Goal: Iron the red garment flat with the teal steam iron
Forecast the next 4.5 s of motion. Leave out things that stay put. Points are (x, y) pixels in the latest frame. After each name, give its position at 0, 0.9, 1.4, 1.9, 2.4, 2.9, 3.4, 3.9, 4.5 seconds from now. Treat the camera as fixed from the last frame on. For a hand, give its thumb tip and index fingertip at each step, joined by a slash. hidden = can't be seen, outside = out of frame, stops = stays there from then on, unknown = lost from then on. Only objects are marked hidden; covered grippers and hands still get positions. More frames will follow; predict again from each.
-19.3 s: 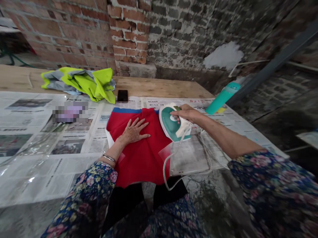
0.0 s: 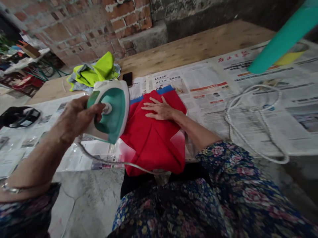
teal and white steam iron: (108, 110) (137, 155) (149, 131) (154, 127) (158, 123) (168, 99) (154, 130) (150, 132) (139, 127)
left hand: (105, 108)/(98, 114) (115, 172)/(124, 156) (148, 131)/(144, 131) unknown
right hand: (144, 116)/(139, 109) (149, 103)/(143, 99) (160, 79)/(149, 85) (166, 70)/(155, 81) (172, 143)/(168, 134) (171, 143)/(165, 133) (176, 130)/(174, 123) (146, 112)/(150, 115) (129, 127)/(137, 122)

